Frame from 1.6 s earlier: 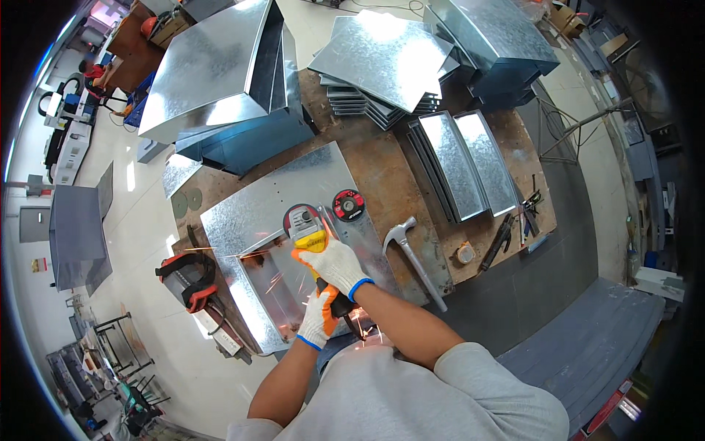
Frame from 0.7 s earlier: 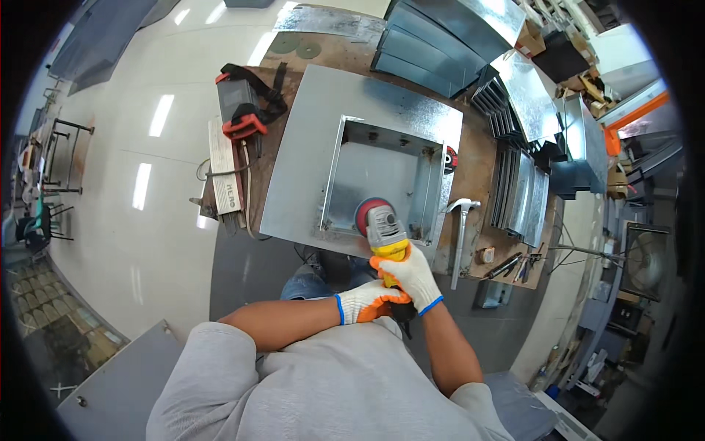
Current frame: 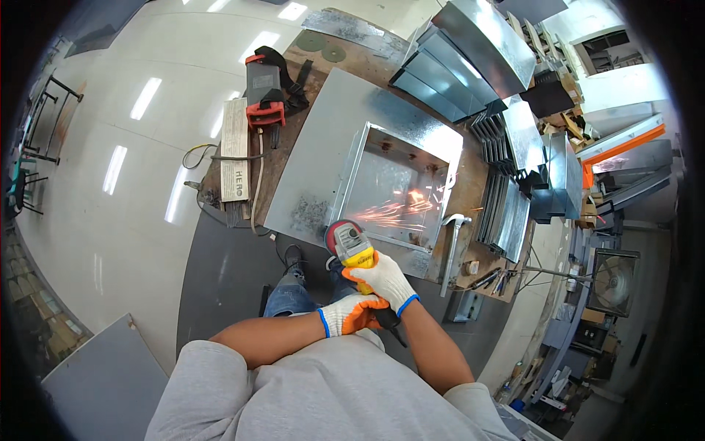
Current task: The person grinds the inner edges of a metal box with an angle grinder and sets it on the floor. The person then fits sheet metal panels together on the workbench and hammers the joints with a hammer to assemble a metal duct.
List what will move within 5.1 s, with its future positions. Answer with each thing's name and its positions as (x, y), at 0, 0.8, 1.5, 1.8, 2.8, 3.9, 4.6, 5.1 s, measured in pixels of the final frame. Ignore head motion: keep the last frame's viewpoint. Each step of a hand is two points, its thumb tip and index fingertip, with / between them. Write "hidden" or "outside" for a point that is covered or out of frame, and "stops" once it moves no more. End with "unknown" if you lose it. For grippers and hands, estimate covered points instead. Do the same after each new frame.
yellow angle grinder: (361, 265) (368, 265) (368, 264) (380, 272) (363, 273) (362, 268) stops
right hand: (352, 279)/(359, 267) (355, 273)/(357, 263) (357, 277)/(359, 268) (366, 278)/(371, 270) (350, 280)/(355, 271) (353, 274)/(357, 267) stops

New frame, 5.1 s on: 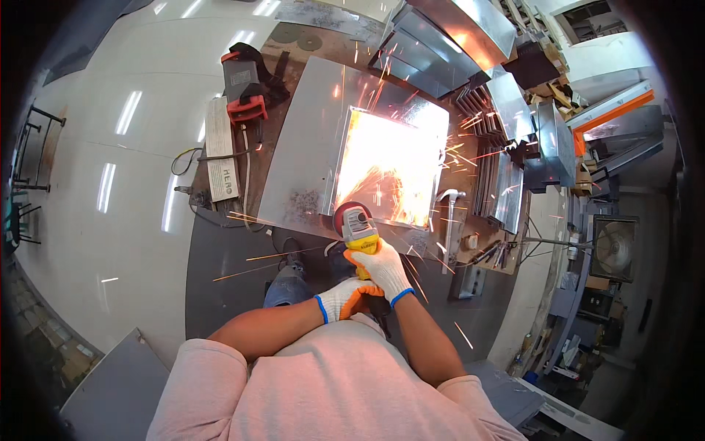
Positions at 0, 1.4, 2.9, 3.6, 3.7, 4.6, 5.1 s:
yellow angle grinder: (363, 249) (364, 246) (390, 258) (419, 290) (414, 289) (410, 272) (414, 271)
left hand: (379, 290)/(384, 286) (380, 287)/(387, 285) (395, 298)/(399, 296) (410, 327)/(407, 325) (404, 325)/(404, 322) (405, 311)/(404, 309) (413, 313)/(413, 311)
right hand: (350, 256)/(359, 248) (351, 255)/(360, 244) (377, 261)/(383, 254) (411, 289)/(412, 283) (410, 289)/(412, 282) (407, 270)/(410, 269) (411, 271)/(411, 271)

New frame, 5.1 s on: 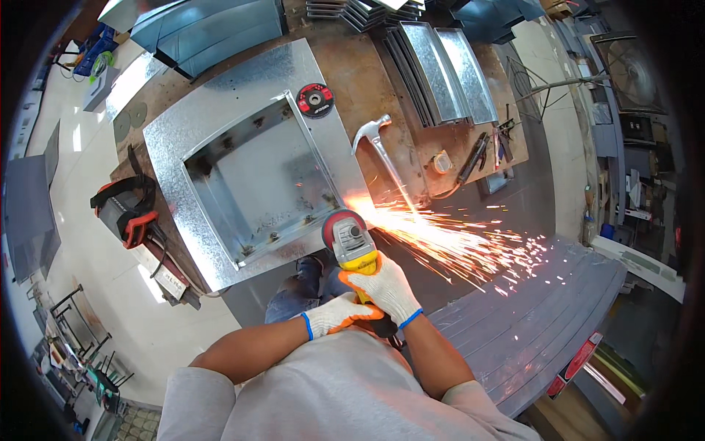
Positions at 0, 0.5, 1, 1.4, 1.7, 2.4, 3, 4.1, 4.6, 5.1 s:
yellow angle grinder: (360, 265) (359, 267) (363, 264) (367, 264) (367, 258) (372, 269) (363, 265) (332, 262) (335, 262) (334, 271)
left hand: (377, 316)/(386, 304) (376, 316)/(386, 306) (382, 316)/(389, 305) (383, 312)/(391, 302) (387, 310)/(392, 301) (384, 317)/(389, 310) (377, 315)/(383, 307) (344, 310)/(350, 298) (348, 312)/(354, 300) (349, 315)/(355, 304)
right hand: (346, 278)/(358, 265) (343, 279)/(357, 265) (350, 279)/(360, 266) (352, 275)/(360, 262) (357, 273)/(363, 260) (358, 282)/(362, 269) (346, 279)/(355, 265) (320, 274)/(329, 257) (320, 275)/(331, 260) (321, 284)/(333, 268)

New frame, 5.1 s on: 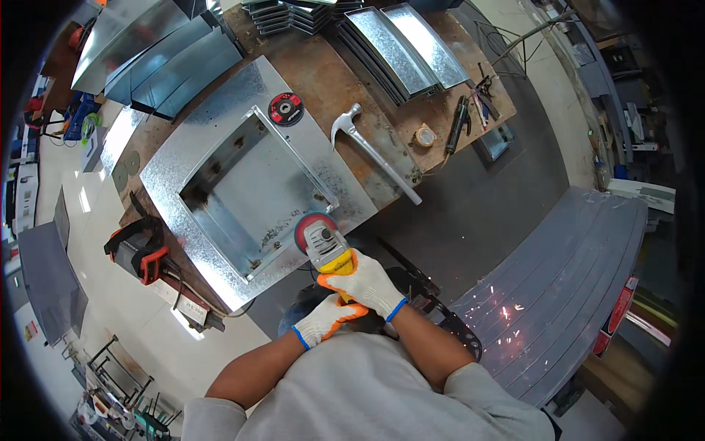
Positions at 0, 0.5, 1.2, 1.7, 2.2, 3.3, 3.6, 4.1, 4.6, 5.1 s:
yellow angle grinder: (338, 267) (336, 255) (340, 258) (337, 255) (357, 253) (366, 259) (362, 253) (374, 249) (212, 306) (197, 304)
left hand: (362, 309)/(367, 297) (359, 300)/(362, 288) (361, 301)/(365, 290) (356, 297)/(363, 287) (371, 295)/(374, 287) (388, 293)/(395, 287) (387, 289)/(396, 282) (393, 308)/(397, 288) (247, 350)/(262, 323) (239, 321)/(227, 315)
right hand: (325, 281)/(337, 264) (322, 270)/(331, 252) (325, 270)/(333, 255) (322, 266)/(333, 253) (343, 265)/(357, 251) (356, 263)/(370, 251) (357, 253)/(367, 242) (380, 233)/(378, 218) (222, 282)/(216, 259) (361, 266)/(366, 252)

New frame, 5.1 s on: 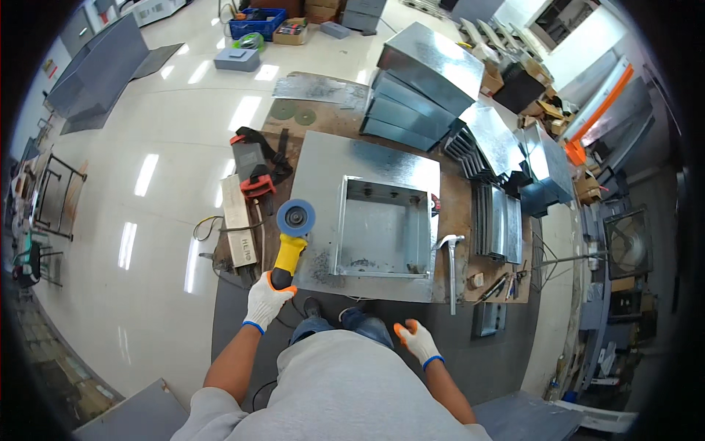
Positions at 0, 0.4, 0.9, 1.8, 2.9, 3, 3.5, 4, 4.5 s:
yellow angle grinder: (289, 249) (287, 238) stops
left hand: (293, 292)/(278, 280) (292, 274)/(278, 268) (287, 266)/(272, 260) (286, 274)/(267, 256) (326, 361)/(310, 357) (325, 362)/(310, 359) (312, 358)/(302, 357) (316, 311)/(303, 295) (330, 280)/(327, 257)
right hand: (399, 327)/(403, 322) (412, 345)/(412, 347) (412, 347)/(410, 346) (403, 294)/(419, 278) (370, 277)/(370, 276) (371, 275)/(371, 276) (376, 274)/(377, 272) (376, 280)/(379, 271) (379, 284)/(382, 277)

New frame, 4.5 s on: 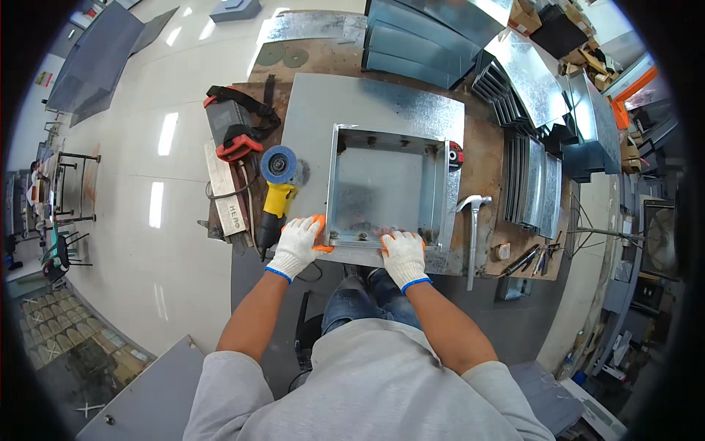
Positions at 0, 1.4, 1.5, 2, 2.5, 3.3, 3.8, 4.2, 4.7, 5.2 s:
square open metal box: (388, 187) (385, 192) (384, 188) (420, 229) (536, 349) (468, 367) (477, 346) (518, 308) (538, 281) (517, 280)
left hand: (326, 246)/(322, 219) (341, 197)/(320, 207) (339, 195)/(319, 206) (292, 249)/(299, 248) (349, 253)/(352, 252) (544, 303)/(550, 294) (552, 276)/(553, 267) stops
right hand: (385, 249)/(388, 242) (342, 254)/(344, 241) (357, 244)/(361, 234) (443, 255)/(443, 241) (556, 384)/(552, 380) (473, 366)/(469, 368) (469, 350)/(467, 351) (509, 319)/(509, 319) (533, 291)/(532, 289) (511, 295)/(511, 295)

